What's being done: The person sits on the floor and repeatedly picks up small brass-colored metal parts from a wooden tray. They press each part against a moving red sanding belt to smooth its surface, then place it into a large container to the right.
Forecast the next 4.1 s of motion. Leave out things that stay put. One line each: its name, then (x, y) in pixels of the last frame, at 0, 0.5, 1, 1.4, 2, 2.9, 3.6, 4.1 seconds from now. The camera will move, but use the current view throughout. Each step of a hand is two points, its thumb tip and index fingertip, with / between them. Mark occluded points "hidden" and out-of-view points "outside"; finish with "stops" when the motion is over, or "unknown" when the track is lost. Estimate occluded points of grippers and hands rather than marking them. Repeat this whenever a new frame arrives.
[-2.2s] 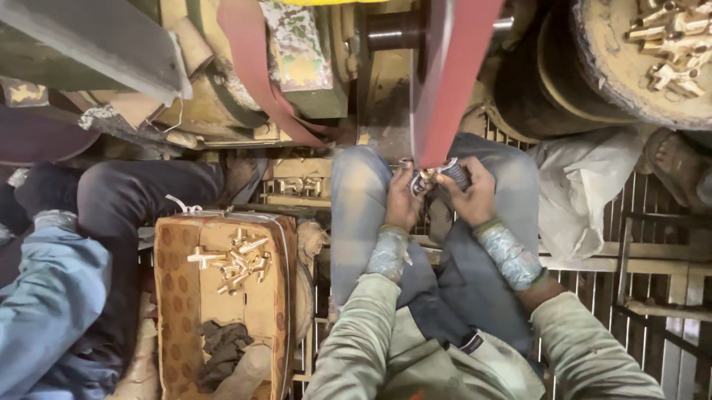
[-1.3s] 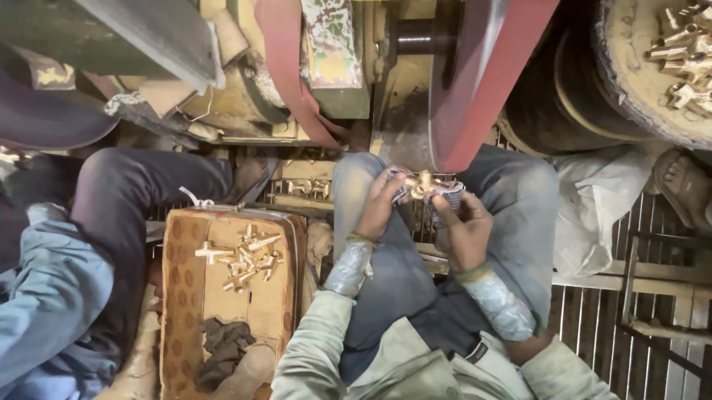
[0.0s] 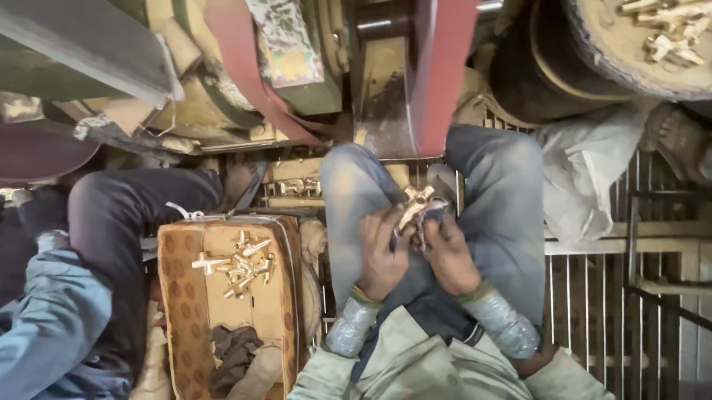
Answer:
brass cross-shaped tap fitting: (416, 203) (434, 244) (437, 188) (436, 161) (428, 170) (411, 178) (406, 159) (411, 202)
left hand: (408, 230)/(399, 210) (425, 241)/(427, 217) (424, 200)/(424, 181) (421, 164)/(424, 158) (415, 166)/(421, 158) (394, 185)/(398, 170) (406, 162)/(399, 151) (398, 211)/(398, 192)
right hand: (435, 223)/(422, 215) (448, 254)/(445, 221) (462, 194)/(451, 182) (451, 153)/(444, 150) (438, 162)/(443, 153) (442, 194)/(438, 181) (434, 165)/(427, 159) (444, 209)/(440, 194)

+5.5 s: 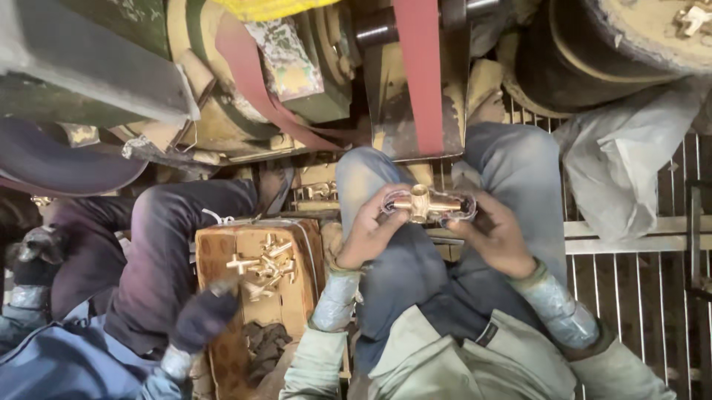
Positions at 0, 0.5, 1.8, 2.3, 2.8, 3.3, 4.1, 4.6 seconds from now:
brass cross-shaped tap fitting: (422, 203) (449, 205) (452, 172) (442, 179) (440, 160) (447, 168) (421, 174) (432, 163)
left hand: (407, 214)/(410, 192) (432, 213)/(434, 195) (434, 169)/(436, 165) (422, 197)/(422, 178) (424, 164)/(433, 161) (440, 167)/(447, 159) (398, 175)/(411, 168) (418, 161)/(418, 157)
right hand: (452, 225)/(451, 194) (457, 224)/(463, 193) (468, 172)/(463, 169) (472, 181)/(466, 166) (466, 161)/(465, 152) (455, 173)/(461, 153) (447, 189)/(447, 179) (458, 161)/(449, 156)

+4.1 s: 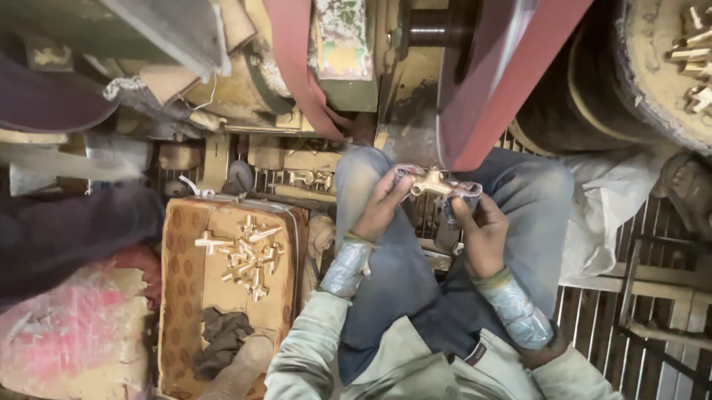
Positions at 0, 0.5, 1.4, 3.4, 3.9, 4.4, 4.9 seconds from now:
brass cross-shaped tap fitting: (432, 182) (440, 172) (453, 187) hidden (442, 174) (457, 169) (443, 156)
left hand: (408, 179)/(420, 174) (428, 168)/(427, 163) (445, 231)/(443, 214) (398, 154)/(403, 149) (418, 162)/(421, 171) (430, 177)/(435, 164) (418, 152)/(426, 153)
right hand: (457, 202)/(456, 192) (466, 174)/(456, 167) (475, 172)/(449, 174) (411, 148)/(403, 138) (457, 185)/(453, 168) (471, 182)/(467, 158) (459, 163)/(451, 150)

